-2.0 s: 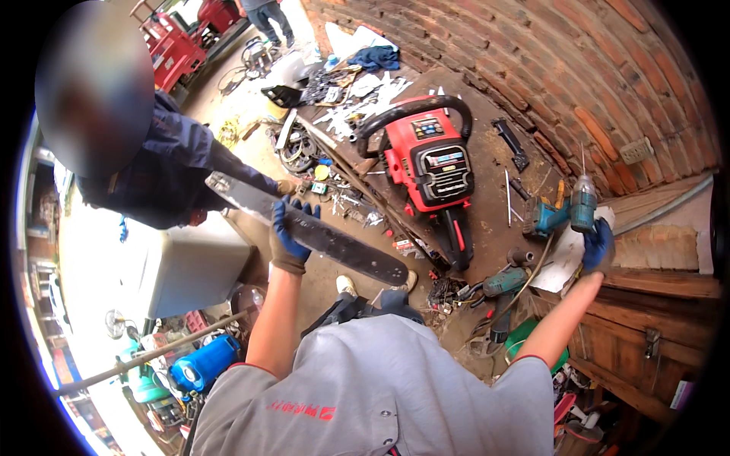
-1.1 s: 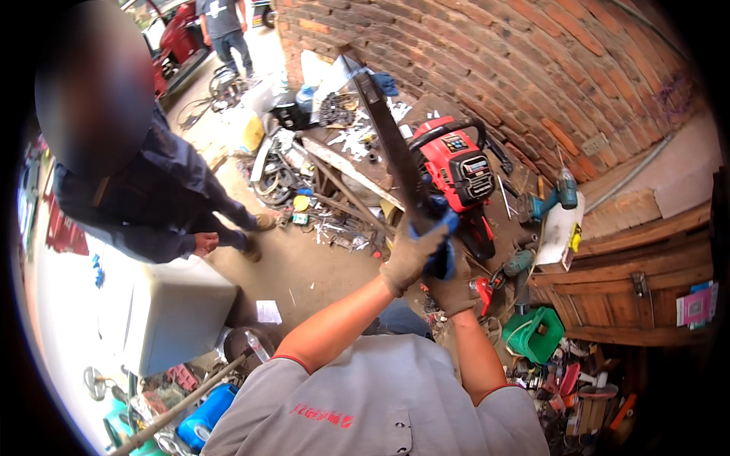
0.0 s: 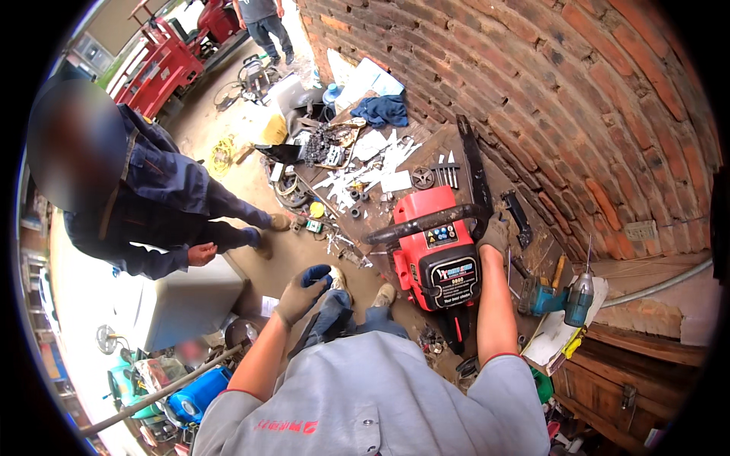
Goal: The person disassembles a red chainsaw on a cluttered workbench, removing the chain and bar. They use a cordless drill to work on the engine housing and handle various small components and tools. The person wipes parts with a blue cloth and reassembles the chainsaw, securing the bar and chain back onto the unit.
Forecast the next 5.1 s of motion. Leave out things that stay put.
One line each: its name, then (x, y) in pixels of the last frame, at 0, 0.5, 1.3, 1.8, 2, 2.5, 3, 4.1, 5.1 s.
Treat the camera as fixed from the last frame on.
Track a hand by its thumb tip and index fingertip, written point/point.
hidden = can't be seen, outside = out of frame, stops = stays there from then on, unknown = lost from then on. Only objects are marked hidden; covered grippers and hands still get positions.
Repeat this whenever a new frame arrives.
dark chainsaw guide bar: (477, 179) (450, 168) stops
blue cloth: (382, 111) (389, 105) (308, 97) (263, 329) (283, 327) (260, 362) (228, 369) (210, 338) (241, 341)
left hand: (326, 280)/(329, 270) (384, 124)/(381, 110) (282, 77)/(304, 66) (279, 316)/(277, 293) (265, 318)/(276, 311) (207, 329)/(241, 319) (210, 336)/(242, 334) (198, 306)/(215, 311) (258, 329)/(259, 306)
right hand: (481, 228)/(499, 216) (524, 278)/(529, 273) (491, 318)/(502, 303) (264, 325)/(266, 282) (287, 300)/(287, 289) (268, 349)/(266, 317) (233, 367)/(233, 338) (245, 353)/(237, 332) (260, 351)/(262, 335)

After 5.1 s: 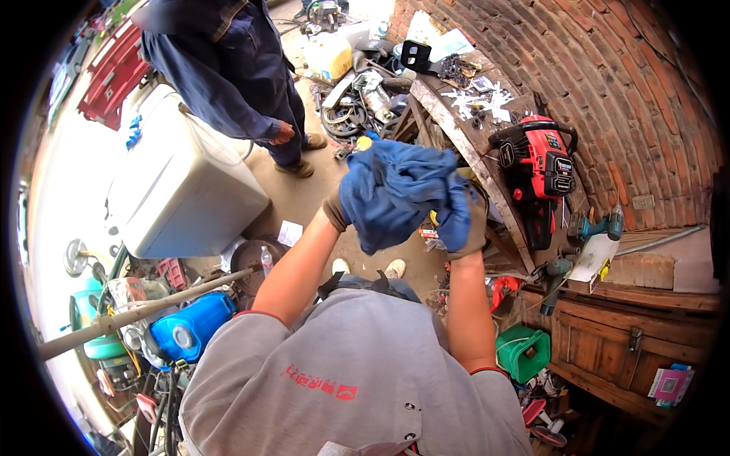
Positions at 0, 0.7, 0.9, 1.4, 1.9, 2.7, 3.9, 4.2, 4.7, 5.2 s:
blue cloth: (394, 188) (416, 172) (404, 172) (384, 171) (375, 184) (367, 185) (428, 195) (409, 174) (436, 114) (504, 83)
left hand: (389, 192)/(398, 167) (405, 177)/(413, 161) (398, 169)/(404, 156) (395, 172)/(410, 154) (387, 177)/(390, 148) (393, 183)/(396, 166) (403, 225)/(423, 219) (376, 160)/(409, 170) (457, 103)/(458, 92) (506, 72)/(491, 60)
right hand: (443, 188)/(448, 171) (421, 181)/(398, 166) (383, 184)/(381, 171) (387, 209)/(387, 177) (389, 219)/(389, 183) (383, 207)/(394, 183) (468, 175)/(443, 171) (436, 176)/(425, 149) (469, 149)/(478, 131) (535, 217)/(531, 212)

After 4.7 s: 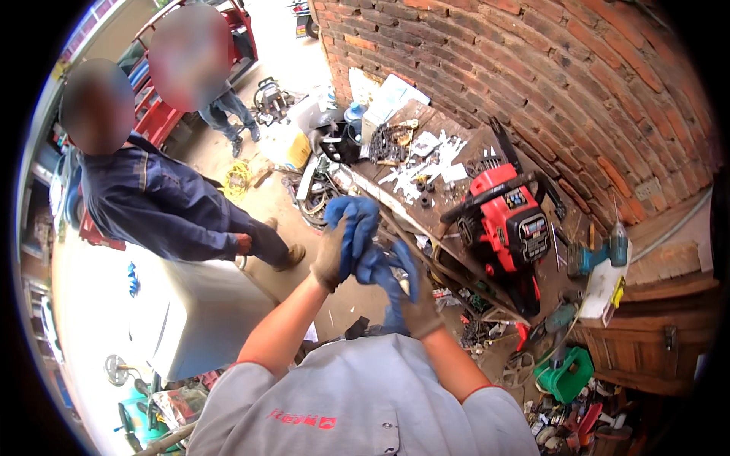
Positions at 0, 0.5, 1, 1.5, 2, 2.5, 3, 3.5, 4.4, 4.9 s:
blue cloth: (360, 234) (450, 127) stops
red chainsaw body: (511, 222) (511, 222) (506, 238) (505, 244) (507, 222) (492, 231) (499, 228) stops
left hand: (370, 224)/(371, 205) (444, 118)/(424, 109) (542, 201)/(527, 185) (525, 217)/(513, 212) (482, 234)/(476, 220) (436, 256)/(445, 236) (444, 251)/(453, 217) (328, 304)/(323, 302) (348, 296)/(341, 298) (393, 207)/(381, 203)
right hand: (390, 282)/(403, 247) (508, 299)/(506, 288) (532, 318)/(526, 320) (542, 313)/(540, 308) (526, 309)/(523, 308) (518, 309)/(523, 306) (517, 304)/(523, 302) (492, 320)/(502, 312) (483, 368)/(481, 367) (507, 357)/(506, 355)

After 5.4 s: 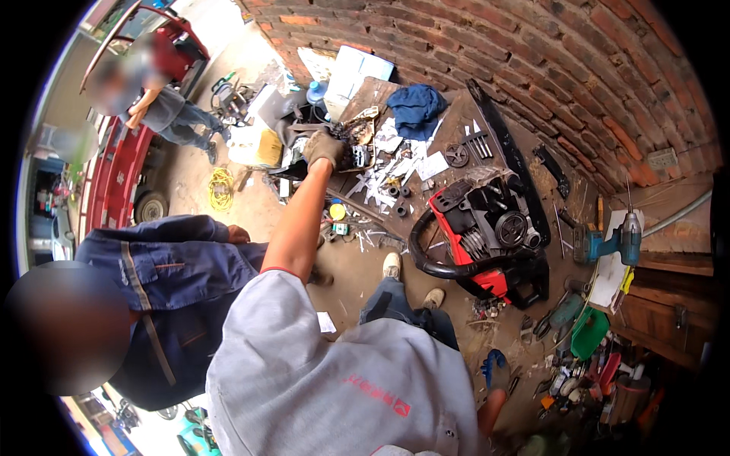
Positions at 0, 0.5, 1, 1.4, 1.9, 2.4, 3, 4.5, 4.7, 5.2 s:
red chainsaw body: (488, 234) (488, 234) (488, 234) (488, 234) (488, 234) (486, 237) (466, 136) (452, 139) stops
bundled saw chain: (344, 150) (395, 112) (427, 137) (427, 137) (427, 137) (427, 137) hidden hidden hidden hidden
clutch cover with black brake handle: (354, 157) (354, 157) (354, 157) (354, 157) (354, 157) (354, 157) (354, 157) (313, 132) (298, 135) (475, 295)
left hand: (340, 143)/(327, 141) (380, 118)/(381, 115) (367, 141)/(352, 122) (373, 162)/(335, 121) (386, 164)/(364, 132) (453, 281)/(447, 265) (425, 147)/(413, 132) (264, 158)/(264, 155) (241, 176)/(238, 168) (403, 298)/(421, 278)
right hand: (492, 354)/(491, 350) (483, 352)/(483, 347) (479, 352)/(480, 348) (504, 316)/(511, 305) (511, 316)/(523, 308) (529, 287)/(539, 278) (506, 205)/(517, 201) (495, 211)/(520, 201) (526, 229)/(541, 222) (610, 307)/(609, 299)

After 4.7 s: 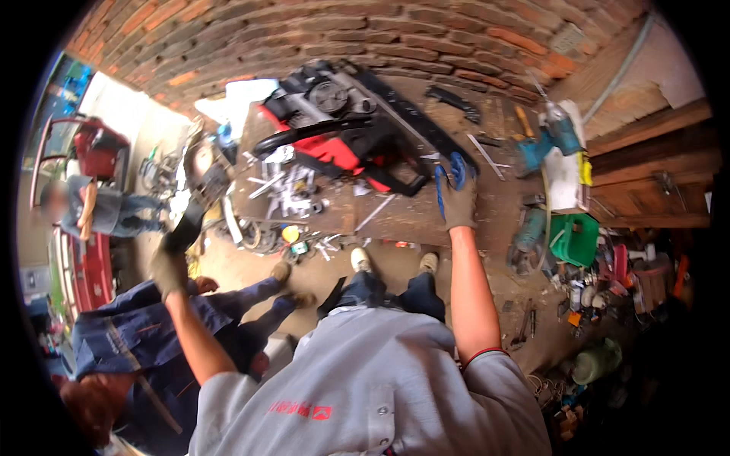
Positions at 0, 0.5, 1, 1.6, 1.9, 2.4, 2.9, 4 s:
clutch cover with black brake handle: (205, 188) (407, 256) (446, 227) (451, 230) (460, 230) (452, 227) (460, 223) (471, 230)
worn green cordless drill: (530, 231) (530, 231) (530, 231) (553, 236) (577, 235) (611, 229) (597, 288) (561, 256)
left hand: (176, 244)/(173, 238) (328, 288)/(333, 263) (393, 192)/(404, 186) (417, 196)/(429, 183) (435, 226)/(448, 201) (428, 259)/(423, 233) (458, 251)/(441, 207) (481, 250)/(449, 226)
right hand: (441, 170)/(456, 155) (577, 203)/(572, 196) (533, 266)/(545, 237) (567, 254)/(569, 230) (585, 247)/(585, 228) (597, 261)/(618, 243) (574, 312)/(590, 281) (553, 271)/(553, 240)

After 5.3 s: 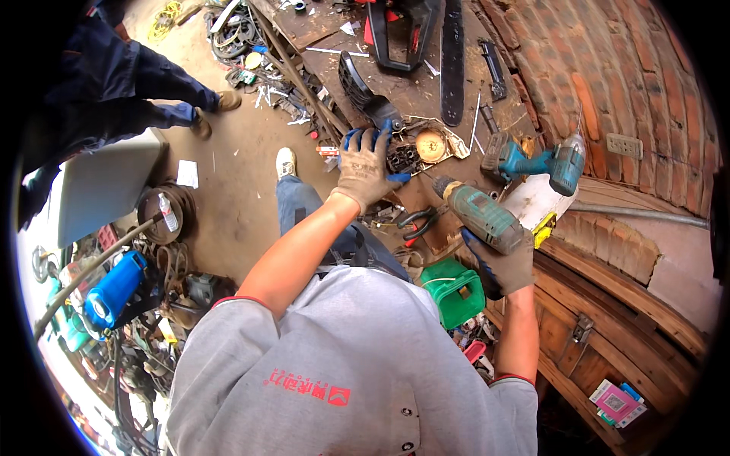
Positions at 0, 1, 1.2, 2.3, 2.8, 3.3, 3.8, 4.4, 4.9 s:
clutch cover with black brake handle: (404, 146) (407, 142) (414, 134) (412, 135) (403, 142) (407, 136) (405, 133) (407, 135) (396, 129)
worn green cordless drill: (484, 217) (481, 183) (484, 186) (495, 211) (476, 198) (472, 190) (464, 164) (466, 171) (461, 176)
left hand: (404, 178)/(385, 127) (409, 184)/(407, 136) (416, 181)/(429, 161) (415, 166)/(420, 156) (380, 160)/(383, 150) (399, 167)/(407, 148) (401, 166)/(411, 143) (396, 166)/(410, 146) (392, 160)/(407, 141)
right hand: (467, 239)/(483, 207) (474, 213)/(481, 166) (474, 215)/(479, 174) (479, 237)/(492, 196) (463, 223)/(474, 186) (462, 218)/(470, 184) (463, 193)/(471, 156) (464, 200)/(471, 166) (459, 210)/(470, 173)

